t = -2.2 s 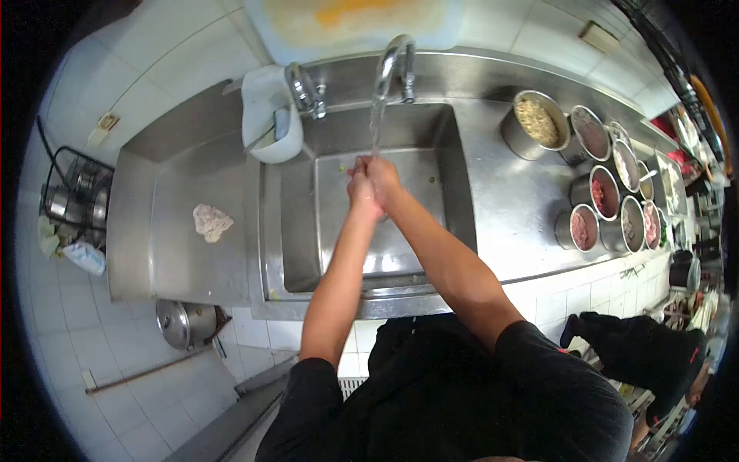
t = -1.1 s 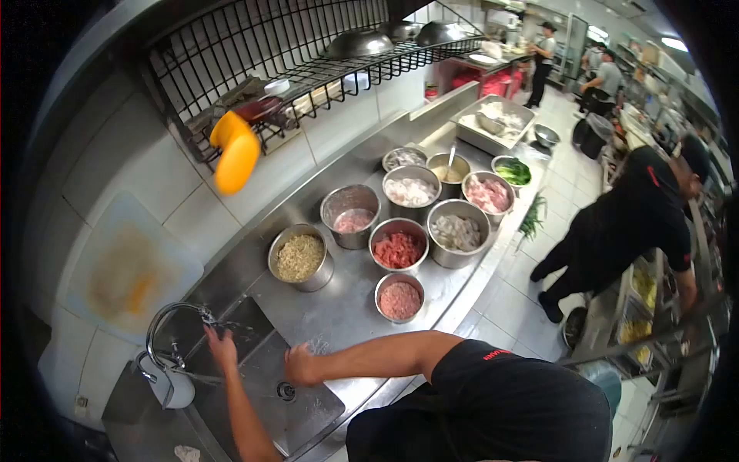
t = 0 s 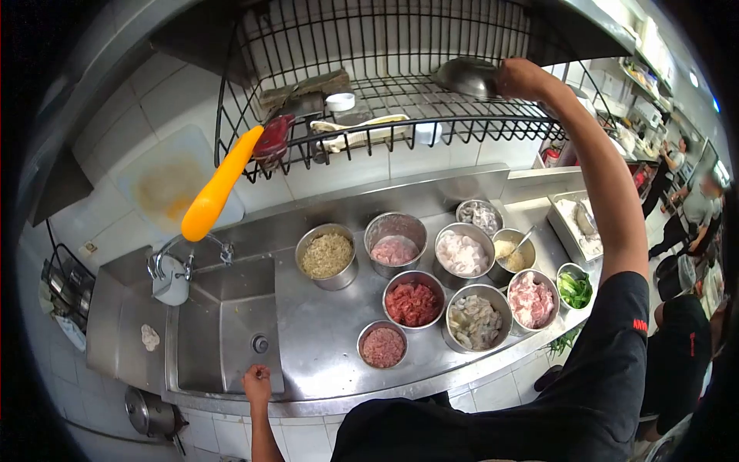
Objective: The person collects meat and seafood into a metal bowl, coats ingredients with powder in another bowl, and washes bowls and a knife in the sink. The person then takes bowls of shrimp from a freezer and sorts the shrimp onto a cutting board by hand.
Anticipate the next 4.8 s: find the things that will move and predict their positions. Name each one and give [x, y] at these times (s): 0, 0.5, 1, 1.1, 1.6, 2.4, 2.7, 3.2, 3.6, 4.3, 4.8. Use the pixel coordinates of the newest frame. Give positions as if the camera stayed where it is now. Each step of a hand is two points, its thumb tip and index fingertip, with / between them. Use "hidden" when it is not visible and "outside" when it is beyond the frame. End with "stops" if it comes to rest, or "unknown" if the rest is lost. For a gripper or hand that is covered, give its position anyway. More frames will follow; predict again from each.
shallow steel mixing bowl: [471, 77] [467, 74] [469, 67] [470, 74] [476, 83] [471, 72] [524, 81] [409, 306] [263, 368] [251, 356] [253, 342]
left hand: [264, 371]/[263, 370] [270, 368]/[267, 367] [281, 352]/[278, 349] [280, 357]/[278, 353] [273, 372]/[271, 368] [286, 360]/[281, 356] [294, 360]/[291, 355] [310, 387]/[316, 381] [238, 392]/[234, 388] [236, 379]/[231, 378] [237, 363]/[229, 351]
right hand: [505, 88]/[506, 88] [505, 87]/[502, 84] [505, 74]/[497, 68] [510, 80]/[506, 76] [504, 96]/[505, 94] [500, 70]/[498, 64] [520, 50]/[535, 36] [450, 335]/[456, 340] [317, 394]/[322, 391] [459, 288]/[454, 279] [518, 246]/[516, 240]

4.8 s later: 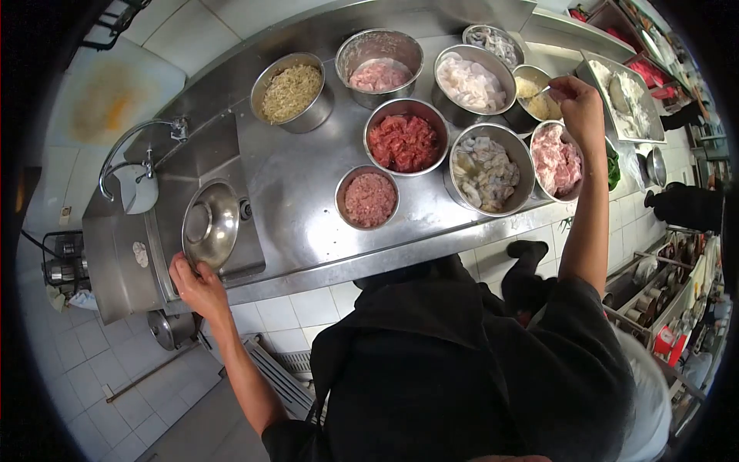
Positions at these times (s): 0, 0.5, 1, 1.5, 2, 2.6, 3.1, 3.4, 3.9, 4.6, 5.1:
shallow steel mixing bowl: [211, 228] [241, 196] [267, 206] [337, 207] [290, 188] hidden hidden hidden hidden [442, 247] [305, 188]
left hand: [194, 265]/[182, 254] [219, 239]/[212, 232] [249, 248]/[244, 248] [292, 243]/[284, 240] [283, 213]/[268, 202] [678, 259]/[678, 254] [683, 332]/[683, 329] [663, 333]/[662, 331] [648, 299]/[647, 296] [494, 172]/[485, 168] [286, 210]/[285, 214]
right hand: [554, 91]/[552, 82] [499, 167]/[499, 161] [495, 178]/[490, 166] [543, 226]/[538, 211] [612, 291]/[614, 282] [615, 371]/[616, 369] [638, 392]/[638, 393] [630, 380]/[630, 380] [635, 340]/[636, 337] [616, 260]/[616, 257] [565, 198]/[564, 193]

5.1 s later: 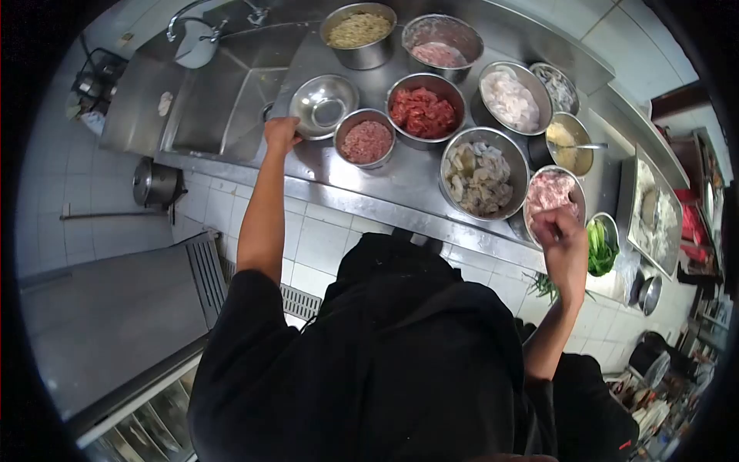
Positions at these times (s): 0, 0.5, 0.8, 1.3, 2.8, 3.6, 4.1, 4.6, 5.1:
shallow steel mixing bowl: [323, 106] [275, 123] [351, 195] [398, 224] [408, 235] [409, 233] [409, 233] [404, 228] [408, 223]
raw peeled shrimp portion: hidden hidden hidden [485, 179] [408, 242] [404, 233] [411, 231] [405, 226] [412, 220]
left hand: [299, 117]/[296, 121] [241, 149]/[234, 147] [309, 221]/[303, 214] [374, 242]/[365, 236] [388, 248]/[380, 239] [384, 249]/[375, 243] [383, 249]/[375, 241] [380, 252]/[365, 246] [389, 252]/[377, 250]
right hand: [538, 226]/[539, 221] [496, 171]/[495, 158] [491, 170]/[488, 163] [485, 190]/[483, 179] [488, 197]/[495, 190] [409, 245]/[407, 226] [508, 131]/[505, 122] [526, 92]/[531, 88] [533, 67]/[530, 61]

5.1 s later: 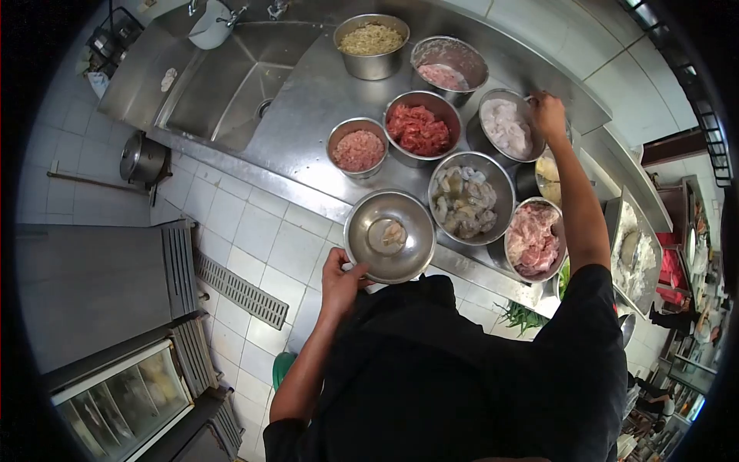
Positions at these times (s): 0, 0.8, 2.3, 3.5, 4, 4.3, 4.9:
shallow steel mixing bowl: [389, 237] [390, 240] [375, 253] [461, 180] [506, 167] [514, 161] [515, 160]
raw peeled shrimp portion: [393, 234] [393, 236] [379, 253] [462, 185] [503, 172] [512, 164] [512, 166]
bunch of white seafood slices: hidden [524, 130] [534, 97] [565, 72] [544, 134] [546, 149] [554, 127]
left hand: [366, 264]/[354, 260] [368, 266]/[356, 263] [351, 285]/[342, 282] [432, 202]/[419, 195] [482, 181]/[466, 170] [487, 175]/[472, 165] [487, 163]/[481, 153]
right hand: [533, 100]/[532, 95] [534, 129]/[532, 122] [561, 81]/[557, 81] [582, 52]/[581, 47] [573, 110]/[556, 86] [575, 130]/[554, 101] [591, 114]/[585, 101]

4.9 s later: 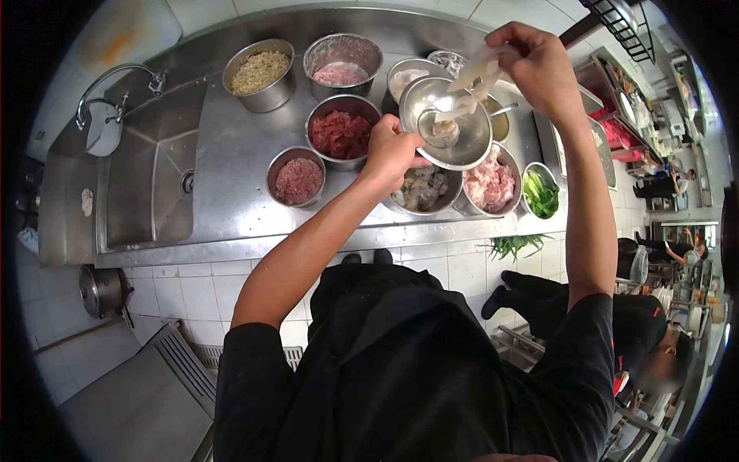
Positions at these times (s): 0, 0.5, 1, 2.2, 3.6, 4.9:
shallow steel mixing bowl: [446, 124] [439, 135] [432, 136] [412, 151] [504, 236] outside
raw peeled shrimp portion: [445, 131] [435, 137] [430, 139] [414, 152] hidden hidden
bunch of white seafood slices: [472, 83] [457, 115] [436, 150] [419, 164] [490, 211] [493, 454]
left hand: [423, 138]/[412, 132] [414, 149]/[400, 141] [406, 153]/[393, 143] [375, 170]/[371, 158] [473, 231]/[474, 220] outside
right hand: [501, 59]/[491, 49] [493, 71]/[488, 63] [512, 45]/[504, 36] [527, 68]/[528, 74] [487, 226]/[496, 208] [496, 457]/[492, 458]

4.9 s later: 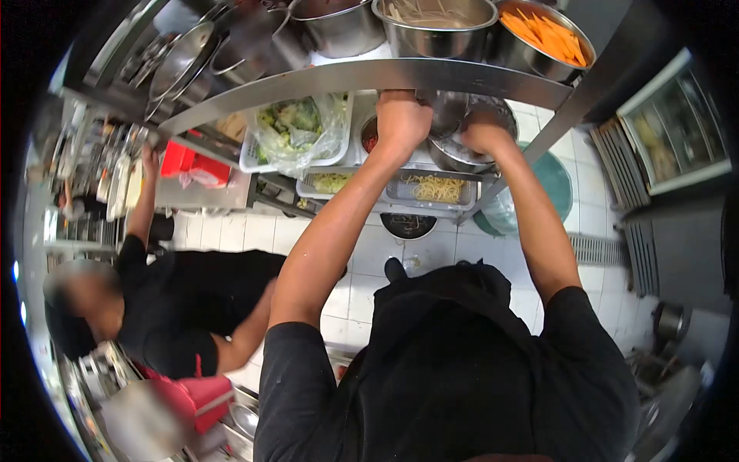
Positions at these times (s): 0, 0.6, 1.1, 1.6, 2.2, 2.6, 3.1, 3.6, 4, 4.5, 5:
shallow steel mixing bowl: [436, 113] [420, 105] [344, 147] [309, 166] [357, 152] [354, 147] [389, 128] [325, 169] [216, 245] [161, 276] [138, 275]
bunch of white seafood slices: [464, 141] [461, 143] [458, 145] [457, 146] [455, 147] [453, 148] [478, 124] [330, 154] [216, 251] [155, 282] [135, 282]
left hand: [422, 102]/[414, 88] [398, 108]/[393, 93] [312, 180]/[306, 170] [281, 208]/[274, 200] [322, 186]/[316, 177] [324, 175]/[317, 169] [363, 142]/[354, 137] [313, 187]/[302, 185] [216, 268]/[213, 267] [167, 294]/[165, 298] [141, 291]/[140, 293]
right hand: [463, 135]/[464, 128] [445, 138]/[446, 134] [461, 159]/[463, 157] [441, 146]/[447, 148] [436, 119]/[440, 117] [437, 133]/[438, 137] [484, 96]/[479, 93] [339, 158]/[323, 141] [212, 237]/[204, 238] [145, 271]/[141, 271] [132, 278]/[131, 278]

